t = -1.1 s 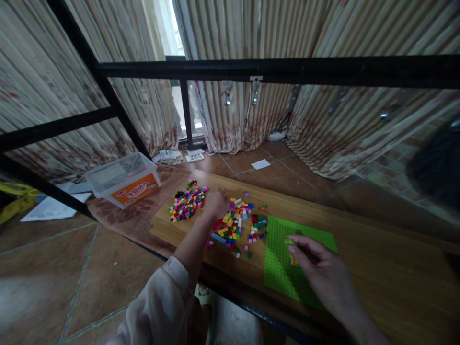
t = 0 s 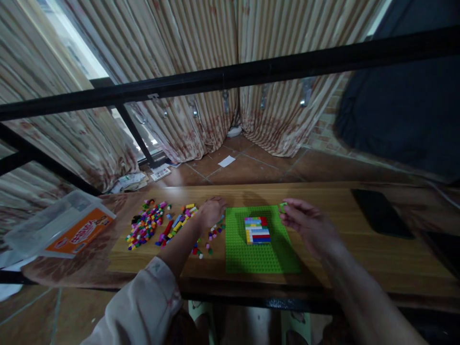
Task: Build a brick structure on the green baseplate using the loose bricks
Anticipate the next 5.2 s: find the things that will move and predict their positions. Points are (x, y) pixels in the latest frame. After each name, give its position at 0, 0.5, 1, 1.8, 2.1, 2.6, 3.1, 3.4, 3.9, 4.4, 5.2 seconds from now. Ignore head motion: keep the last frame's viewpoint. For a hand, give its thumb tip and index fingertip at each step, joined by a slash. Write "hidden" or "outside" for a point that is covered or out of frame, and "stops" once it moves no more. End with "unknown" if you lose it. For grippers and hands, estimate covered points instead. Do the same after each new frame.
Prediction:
small lime green brick: (282, 205) (277, 227) (267, 227) (266, 228) (266, 228) (267, 228) hidden hidden hidden hidden hidden
left hand: (224, 207)/(227, 208) (231, 221)/(236, 218) (260, 245)/(262, 228) (265, 252)/(262, 230) (266, 254)/(262, 231) (266, 252)/(263, 227) (261, 252)/(267, 226) (261, 254)/(263, 227) (206, 208)/(202, 199) (155, 204)/(159, 201) (121, 215)/(117, 214)
right hand: (283, 206)/(283, 202) (275, 232)/(273, 224) (266, 232)/(266, 225) (269, 228)/(267, 225) (268, 226)/(267, 225) (266, 227)/(267, 225) (266, 227)/(266, 227) (268, 226)/(269, 228) (276, 205)/(275, 209) (210, 259)/(203, 258) (181, 250)/(180, 250)

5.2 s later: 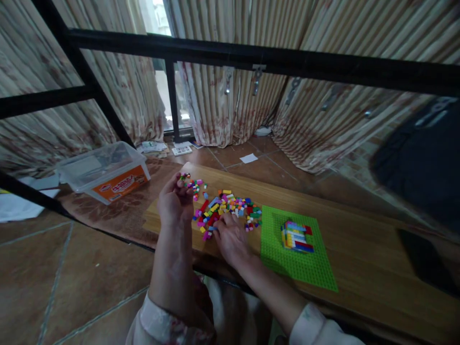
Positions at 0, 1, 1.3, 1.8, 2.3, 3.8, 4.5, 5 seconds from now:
long light blue brick: hidden (326, 216) (324, 220) (316, 222) hidden (342, 219) stops
pale blue brick: hidden hidden hidden (239, 213) hidden (298, 226) (295, 224) (292, 224)
left hand: (180, 177)/(179, 175) (255, 204)/(257, 208) (225, 212)/(228, 213) (237, 216)/(239, 214) (243, 214)/(244, 212) (304, 238)/(303, 222) (306, 230)/(294, 216) (307, 231)/(292, 215)
right hand: (217, 230)/(214, 229) (324, 223)/(323, 216) (324, 228)/(320, 223) (316, 227)/(313, 223) unknown

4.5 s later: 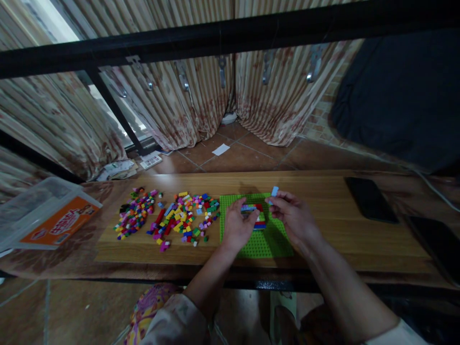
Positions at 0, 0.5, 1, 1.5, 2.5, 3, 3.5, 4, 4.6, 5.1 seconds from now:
long light blue brick: (275, 193) (272, 195) (265, 197) (268, 195) (277, 189) (272, 191) (272, 191) (275, 190) (270, 193) (265, 198)
small yellow brick: hidden hidden hidden hidden (240, 206) (251, 211) (254, 209) (255, 213) hidden hidden
right hand: (267, 198)/(273, 199) (266, 202)/(271, 202) (259, 204)/(265, 201) (262, 203)/(268, 200) (268, 195)/(274, 196) (266, 196)/(270, 197) (266, 196)/(270, 197) (268, 196)/(272, 196) (266, 200)/(269, 187) (261, 206)/(263, 191)

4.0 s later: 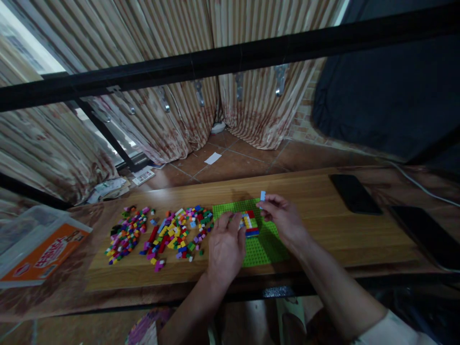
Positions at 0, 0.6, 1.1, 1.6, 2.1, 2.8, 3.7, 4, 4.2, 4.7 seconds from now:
long light blue brick: (263, 196) (258, 200) (254, 205) (253, 203) (253, 204) (255, 205) (257, 201) (258, 199) (257, 202) (252, 206)
left hand: (242, 227)/(242, 214) (256, 243)/(249, 220) (257, 245)/(248, 220) (215, 227)/(217, 218) (181, 223)/(189, 223) (146, 238)/(151, 233) (160, 228)/(164, 227) (190, 227)/(197, 218) (184, 229)/(192, 219) (156, 244)/(164, 233)
right hand: (256, 203)/(261, 202) (255, 207)/(258, 194) (251, 213)/(252, 198) (252, 210)/(254, 205) (252, 211)/(255, 205) (255, 213)/(257, 209) (255, 207)/(257, 205) (257, 204)/(258, 199) (256, 208)/(257, 203) (252, 212)/(253, 208)

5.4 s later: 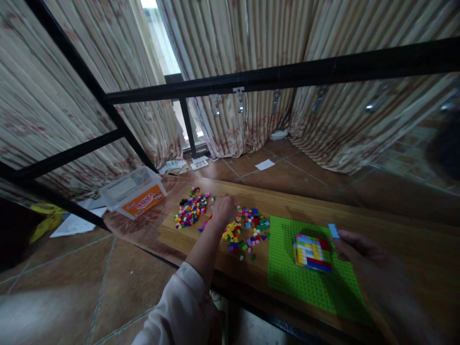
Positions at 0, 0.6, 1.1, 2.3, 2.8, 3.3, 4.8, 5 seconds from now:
long light blue brick: (333, 231) (338, 232) (333, 231) (296, 231) (260, 218) (254, 215) hidden hidden
small white brick: hidden hidden hidden (280, 228) (244, 220) (232, 211) (302, 240) (304, 245)
left hand: (232, 206)/(235, 204) (236, 210)/(237, 210) (241, 221)/(239, 212) (291, 235)/(283, 233) (251, 220)/(246, 220) (234, 219)/(236, 214) (303, 241)/(305, 237) (304, 249)/(312, 246)
right hand: (334, 239)/(334, 234) (339, 238)/(338, 234) (332, 237)/(332, 234) (286, 226)/(283, 234) (253, 213)/(249, 221) (249, 212)/(247, 218) (315, 256)/(309, 241) (316, 256)/(306, 241)

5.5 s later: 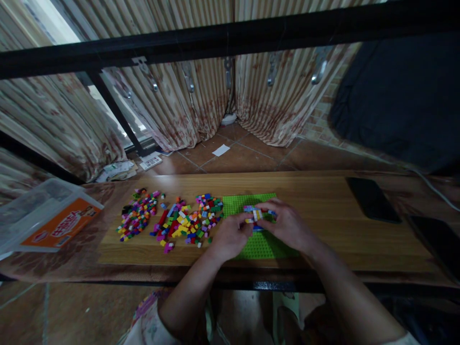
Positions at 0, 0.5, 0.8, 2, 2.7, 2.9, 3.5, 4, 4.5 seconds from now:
long light blue brick: hidden hidden hidden hidden (282, 205) (288, 202) stops
left hand: (252, 225)/(262, 220) (252, 227)/(262, 222) (252, 228)/(257, 224) (153, 221)/(157, 217) (165, 217)/(171, 212) (169, 216)/(175, 212) (181, 216)/(183, 213) (182, 211)/(182, 214) (181, 215)/(182, 216)

